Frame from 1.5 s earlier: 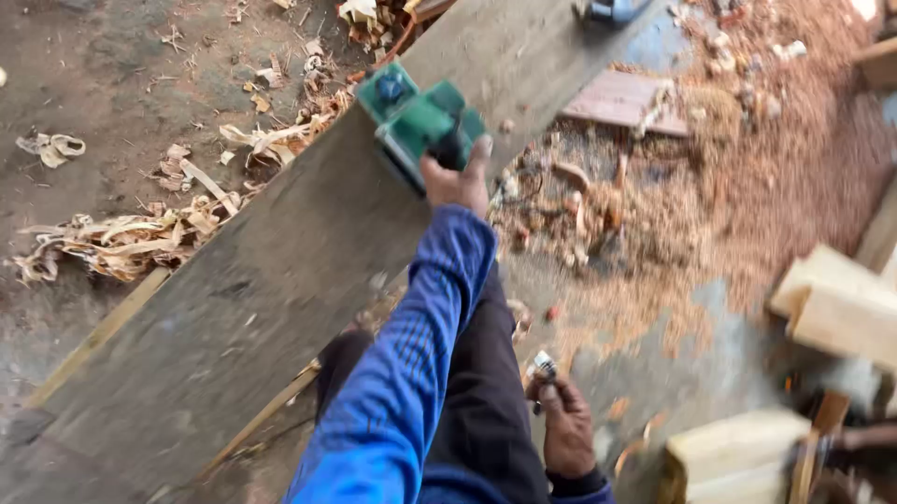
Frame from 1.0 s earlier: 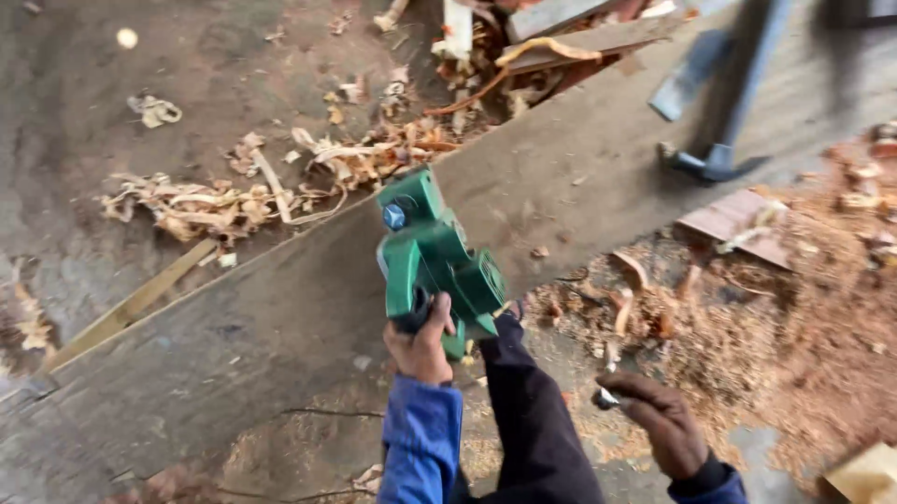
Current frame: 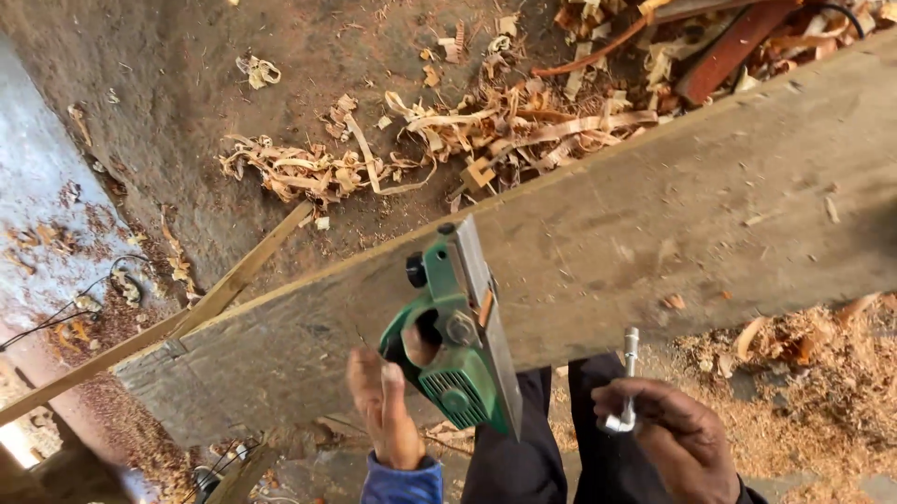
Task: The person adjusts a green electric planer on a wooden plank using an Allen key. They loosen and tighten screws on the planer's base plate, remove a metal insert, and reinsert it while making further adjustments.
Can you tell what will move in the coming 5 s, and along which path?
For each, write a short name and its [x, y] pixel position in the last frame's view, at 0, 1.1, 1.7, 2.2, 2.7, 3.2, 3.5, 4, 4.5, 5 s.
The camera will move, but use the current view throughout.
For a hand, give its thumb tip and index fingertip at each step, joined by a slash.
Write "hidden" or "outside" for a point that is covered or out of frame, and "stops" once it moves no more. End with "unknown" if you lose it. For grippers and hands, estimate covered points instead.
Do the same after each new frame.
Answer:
green electric planer: [457, 336] [480, 354] [495, 340] [495, 355] [508, 348] [517, 351] [479, 361] [494, 355] [494, 350] [494, 371]
L-shaped metal socket wrench: [629, 385] [554, 299] [569, 292] [589, 374] [549, 339] [531, 328] stops
left hand: [394, 368]/[375, 344] [429, 373]/[444, 364] [442, 343]/[436, 327] [468, 332]/[453, 293] [485, 320]/[470, 298] [490, 318]/[472, 297] [466, 332]/[455, 281] [482, 346]/[507, 323] [483, 342]/[506, 321] [474, 336]/[417, 278]
right hand: [646, 424]/[622, 393] [538, 316]/[531, 277] [547, 290]/[548, 271] [592, 322]/[569, 321] [537, 317]/[545, 340] [527, 323]/[540, 354] [514, 318]/[542, 330] [513, 316]/[545, 328] [525, 310]/[549, 325] [518, 335]/[531, 324]

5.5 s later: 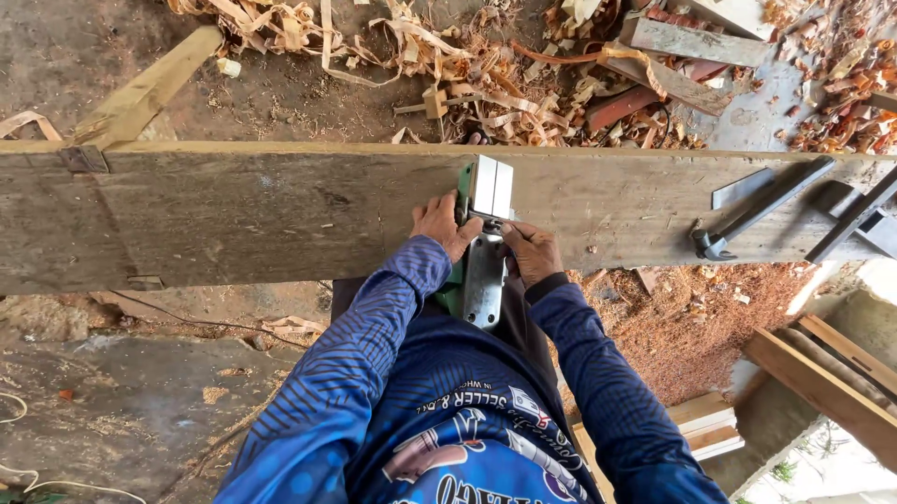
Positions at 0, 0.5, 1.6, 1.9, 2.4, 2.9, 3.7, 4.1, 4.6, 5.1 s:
L-shaped metal socket wrench: [510, 230] [529, 217] [516, 272] [510, 270] [510, 245] [519, 242] [508, 241] [512, 229] [505, 204] [511, 254]
right hand: [505, 228]/[497, 227] [533, 218]/[525, 217] [518, 237]/[511, 257] [519, 242]/[505, 268] [514, 241]/[507, 270] [522, 237]/[520, 259] [513, 237]/[509, 251] [515, 223]/[526, 235] [510, 207]/[538, 208] [516, 249]/[515, 233]

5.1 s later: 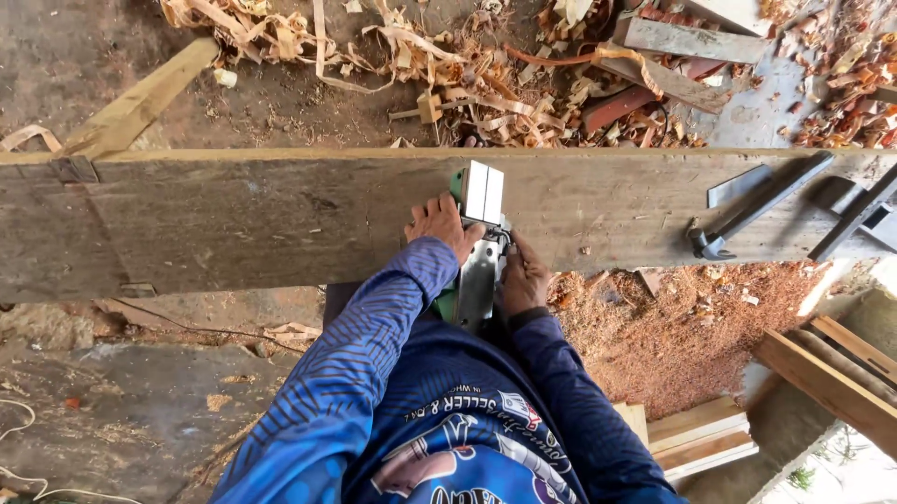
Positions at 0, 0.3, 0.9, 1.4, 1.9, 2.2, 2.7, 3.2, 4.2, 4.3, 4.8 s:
L-shaped metal socket wrench: [503, 255] [502, 254] [515, 243] [506, 242] [505, 243] [510, 269] [507, 236] [557, 193] [514, 232] [543, 217] [523, 262]
right hand: [509, 250]/[508, 233] [509, 246]/[508, 231] [518, 237]/[511, 232] [508, 234]/[507, 240] [506, 230]/[508, 242] [502, 230]/[508, 237] [504, 229]/[507, 236] [567, 190]/[561, 203] [518, 227]/[516, 228] [531, 212]/[530, 213] [520, 230]/[516, 235]

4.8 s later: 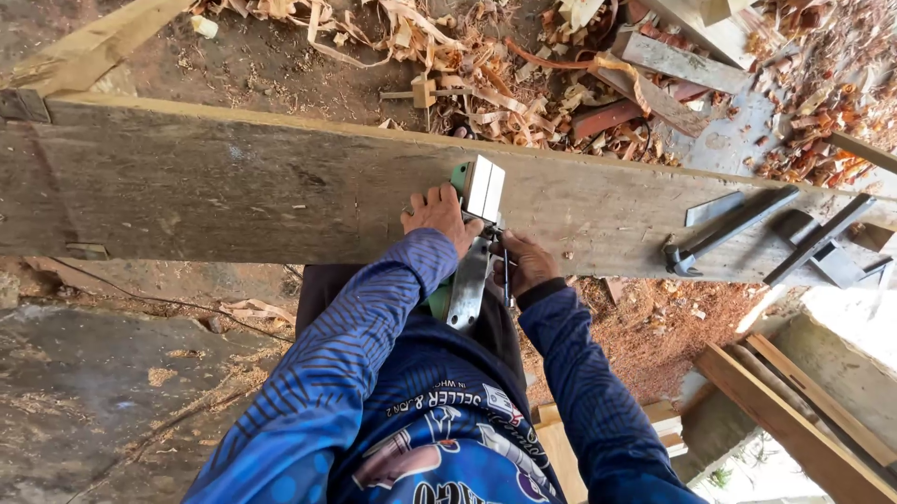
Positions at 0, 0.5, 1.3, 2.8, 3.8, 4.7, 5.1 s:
L-shaped metal socket wrench: [506, 266] [488, 269] [556, 220] [483, 241] [496, 247] [477, 278] [480, 275]
left hand: [480, 225]/[446, 196] [480, 226]/[447, 198] [481, 222]/[447, 194] [474, 253]/[455, 194] [469, 233]/[457, 199] stops
right hand: [506, 234]/[502, 238] [504, 233]/[496, 239] [554, 190]/[541, 189] [493, 233]/[486, 248] [496, 251]/[494, 229] [492, 246]/[482, 256] [496, 244]/[485, 252]

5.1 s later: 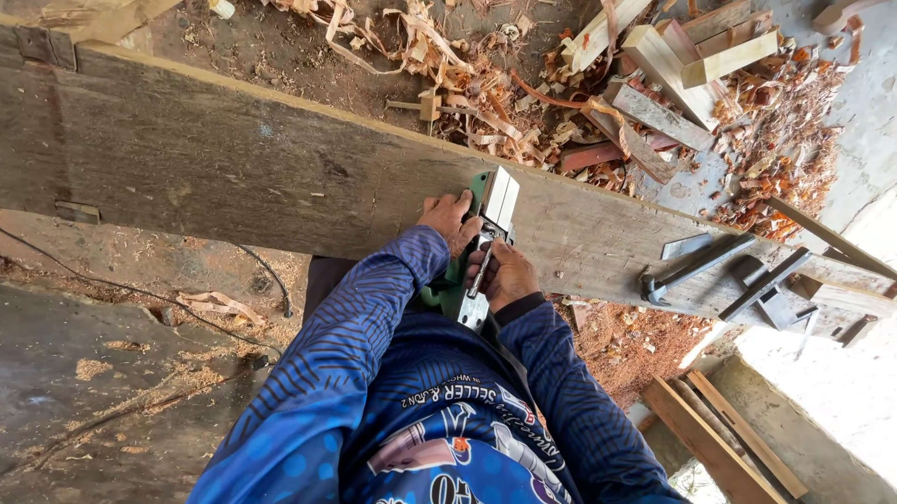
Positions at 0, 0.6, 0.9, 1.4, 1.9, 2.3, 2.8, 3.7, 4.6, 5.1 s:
green electric planer: [481, 246] [481, 246] [479, 246] [479, 248] [478, 247] [477, 247] [474, 247] [472, 245] [457, 247] [427, 239]
L-shaped metal socket wrench: [481, 269] [524, 217] [507, 265] [480, 270] [477, 266] [516, 265] [507, 270] [508, 236] [519, 220] [519, 220]
left hand: [479, 223]/[464, 193] [479, 220]/[463, 190] [476, 220]/[461, 191] [477, 221]/[462, 192] [477, 222]/[461, 193] [476, 222]/[459, 192] [474, 220]/[457, 191] [472, 219]/[454, 190] [462, 222]/[455, 224] [453, 226]/[461, 224]
right hand: [500, 240]/[487, 247] [516, 226]/[513, 228] [506, 240]/[499, 248] [496, 242]/[487, 248] [495, 235]/[485, 242] [508, 231]/[504, 239] [507, 248]/[499, 253] [515, 234]/[512, 242] [481, 245]/[480, 242] [441, 242]/[422, 237]

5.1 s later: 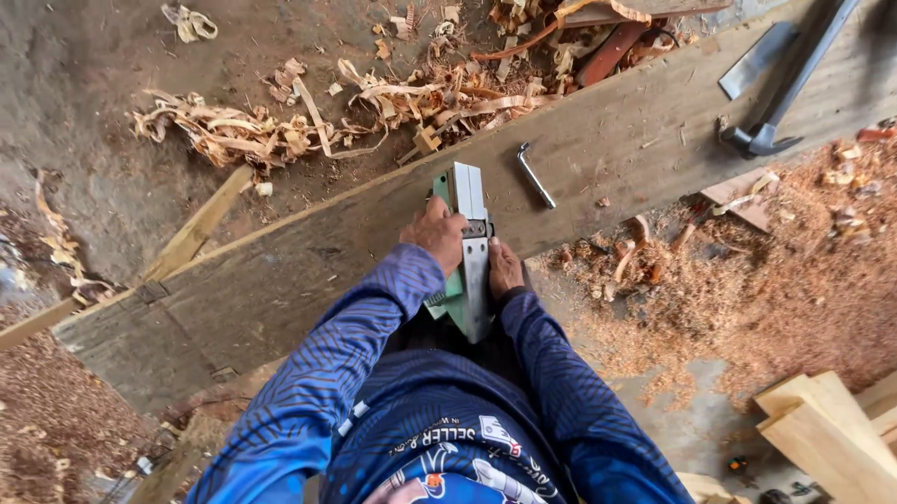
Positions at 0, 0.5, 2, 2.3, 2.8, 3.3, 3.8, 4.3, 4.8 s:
left hand: [454, 236]/[464, 227] [472, 259]/[470, 252] [496, 260]/[486, 234] [495, 262]/[483, 233] [495, 264]/[485, 235] [488, 263]/[480, 237] stops
right hand: [495, 239]/[480, 245] [483, 237]/[478, 239] [476, 230]/[478, 232] stops

